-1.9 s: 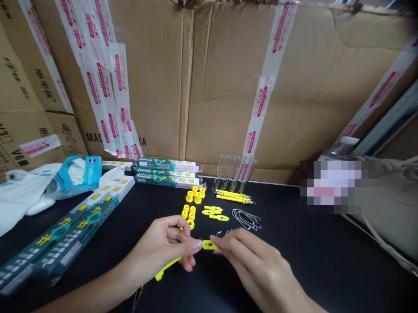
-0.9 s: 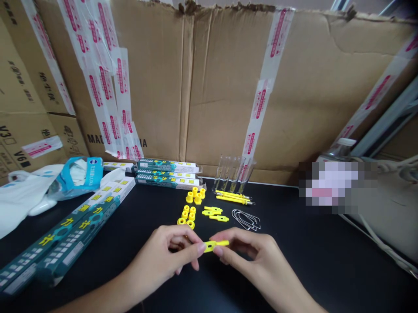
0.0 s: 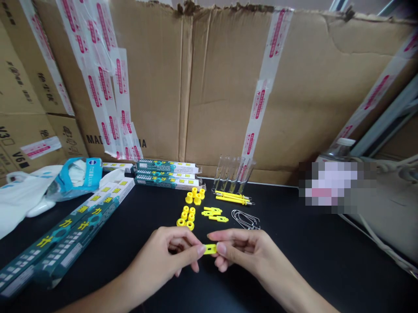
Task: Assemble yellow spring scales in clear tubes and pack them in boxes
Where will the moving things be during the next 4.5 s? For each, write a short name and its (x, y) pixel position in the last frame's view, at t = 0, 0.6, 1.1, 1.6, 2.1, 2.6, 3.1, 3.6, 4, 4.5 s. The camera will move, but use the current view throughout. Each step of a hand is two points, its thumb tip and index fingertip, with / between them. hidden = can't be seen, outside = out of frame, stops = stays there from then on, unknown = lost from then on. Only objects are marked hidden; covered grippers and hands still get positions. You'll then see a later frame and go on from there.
yellow rod with spring and hook: hidden (184, 266) (184, 271) (181, 283) (177, 277) (175, 281) (169, 288) stops
flat yellow slotted connector: (210, 249) (220, 229) (220, 227) (209, 239) (204, 234) (205, 237) (207, 244) (208, 247) (210, 249) (210, 245)
left hand: (208, 248)/(203, 259) (208, 238)/(210, 255) (202, 225)/(205, 259) (214, 247)/(207, 260) (209, 241)/(207, 252) (210, 247)/(206, 258) (210, 254)/(205, 266) (209, 255)/(205, 269) (214, 257)/(208, 272) (215, 254)/(208, 269)
right hand: (215, 243)/(207, 239) (228, 220)/(226, 219) (227, 218)/(229, 223) (218, 244)/(216, 232) (235, 242)/(232, 227) (236, 218)/(234, 219) (220, 236)/(215, 230) (215, 248)/(211, 241) (215, 249)/(213, 236) (244, 184)/(246, 177)

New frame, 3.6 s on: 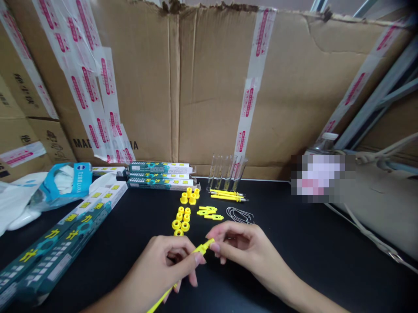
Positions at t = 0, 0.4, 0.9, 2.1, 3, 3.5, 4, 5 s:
yellow rod with spring and hook: (166, 294) (168, 295) (168, 292) (168, 290) (166, 292) (172, 293) (178, 277) (197, 245)
flat yellow slotted connector: (203, 248) (206, 249) (205, 245) (202, 244) (199, 251) (200, 249) (214, 230) (232, 212)
clear plastic tube: (240, 175) (240, 175) (240, 175) (247, 210) (234, 224) (229, 232) (238, 216) (252, 202)
left hand: (205, 256)/(201, 270) (209, 257)/(205, 272) (210, 254)/(205, 269) (207, 251)/(203, 265) (207, 271)/(190, 231) (206, 291)/(191, 225) (210, 283)/(196, 233) (205, 247)/(200, 243)
right hand: (209, 248)/(206, 241) (210, 249)/(208, 236) (238, 182)/(239, 175) (225, 224)/(215, 217) (213, 246)/(205, 238) (207, 256)/(196, 244) (219, 233)/(209, 222) (234, 213)/(226, 206)

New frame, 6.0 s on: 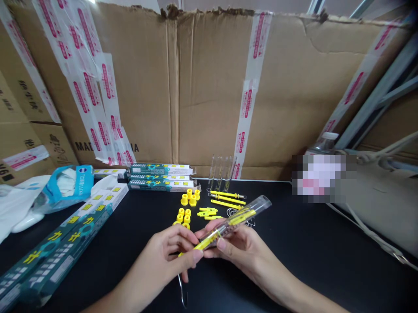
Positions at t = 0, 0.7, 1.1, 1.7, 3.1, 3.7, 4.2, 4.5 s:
yellow rod with spring and hook: (201, 246) (210, 231) (209, 234) (215, 243) (211, 251) (213, 243) (213, 244) (211, 246)
flat yellow slotted connector: (241, 217) (248, 206) (246, 206) (245, 205) (236, 204) (247, 201) (244, 203) (244, 204)
clear plastic tube: (236, 221) (251, 203) (246, 206) (232, 220) (221, 231) (228, 225) (227, 226) (225, 229)
left hand: (207, 251)/(195, 247) (205, 254)/(198, 238) (206, 260)/(204, 249) (206, 264)/(202, 256) (210, 292)/(202, 252) (204, 268)/(210, 260) (195, 269)/(203, 284) (183, 281)/(200, 286)
right hand: (216, 239)/(207, 230) (230, 217)/(224, 208) (229, 220)/(220, 213) (216, 243)/(208, 238) (203, 256)/(201, 251) (206, 241)/(205, 239) (206, 247)/(206, 233) (200, 250)/(203, 242)

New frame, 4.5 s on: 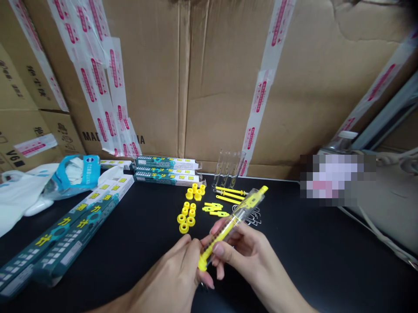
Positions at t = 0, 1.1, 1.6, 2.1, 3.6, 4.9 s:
yellow rod with spring and hook: (217, 240) (218, 241) (217, 243) (218, 252) (214, 233) (209, 241)
flat yellow slotted connector: (254, 200) (266, 217) (260, 217) (238, 201) (249, 196) (247, 206)
clear plastic tube: (233, 224) (240, 231) (236, 232) (229, 229) (229, 217) (227, 224)
right hand: (210, 244)/(211, 236) (219, 239)/(216, 233) (218, 240)/(216, 236) (226, 226)/(213, 214) (246, 203)/(253, 180) (237, 218)/(240, 190)

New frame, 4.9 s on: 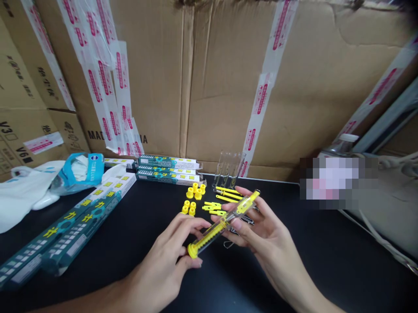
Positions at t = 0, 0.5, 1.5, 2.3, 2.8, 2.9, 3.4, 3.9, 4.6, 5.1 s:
yellow rod with spring and hook: (208, 237) (200, 242) (166, 209) (173, 218) (173, 220) (172, 219) (173, 219) (174, 222) (173, 225) (172, 226)
flat yellow slotted connector: (246, 205) (242, 214) (202, 197) (211, 213) (211, 215) (211, 215) (210, 216) (212, 220) (213, 224) (213, 225)
clear plastic tube: (225, 222) (219, 228) (182, 203) (190, 215) (192, 218) (192, 217) (191, 218) (191, 221) (191, 225) (190, 226)
yellow flanged end cap: (198, 195) (198, 195) hidden (234, 212) (237, 216) (236, 216) (236, 214) (232, 218) (230, 220) (229, 222)
left hand: (191, 260)/(212, 233) (205, 252)/(209, 236) (172, 209)/(176, 207) (179, 220)/(182, 217) (182, 223)/(182, 219) (183, 222)/(182, 218) (181, 222)/(180, 217) (183, 226)/(182, 221) (181, 229)/(183, 223) (182, 230)/(184, 224)
right hand: (235, 216)/(239, 189) (218, 235)/(217, 208) (200, 192)/(200, 189) (230, 217)/(230, 212) (232, 220)/(232, 214) (231, 220)/(230, 215) (233, 220)/(229, 213) (231, 223)/(227, 215) (227, 226)/(227, 216) (227, 231)/(228, 219)

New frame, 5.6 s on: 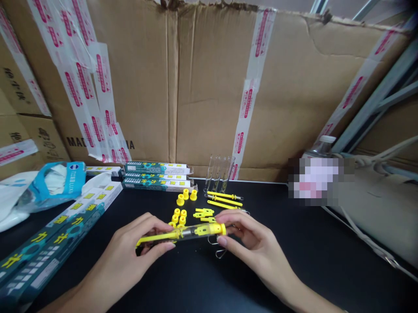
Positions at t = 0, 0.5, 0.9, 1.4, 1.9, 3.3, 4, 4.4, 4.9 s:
yellow rod with spring and hook: (159, 237) (159, 236) (159, 235) (150, 225) (148, 221) (151, 224) (154, 228) stops
flat yellow slotted connector: (203, 230) (201, 234) (200, 233) (187, 210) (184, 205) (188, 208) (195, 219) (196, 225) (195, 223)
clear plastic tube: (180, 234) (179, 235) (178, 235) (168, 218) (166, 213) (169, 216) (174, 224) stops
yellow flanged end cap: (218, 229) (214, 233) (213, 233) (199, 205) (195, 199) (199, 204) (206, 217) (208, 224) (207, 222)
small yellow round nut: (184, 213) (184, 213) (184, 213) hidden hidden (199, 229) (216, 216) (218, 222) (216, 221)
left hand: (170, 239)/(172, 235) (165, 238)/(167, 236) (164, 237)/(168, 235) (164, 223)/(161, 222) (163, 220)/(160, 219) (165, 222)/(163, 220) (165, 227)/(166, 224) stops
right hand: (220, 238)/(218, 226) (216, 243)/(218, 226) (214, 244)/(218, 232) (236, 211)/(231, 209) (206, 247)/(194, 234) (201, 231)/(196, 228) (218, 216)/(213, 213) (220, 214)/(219, 229) (213, 224)/(212, 217)

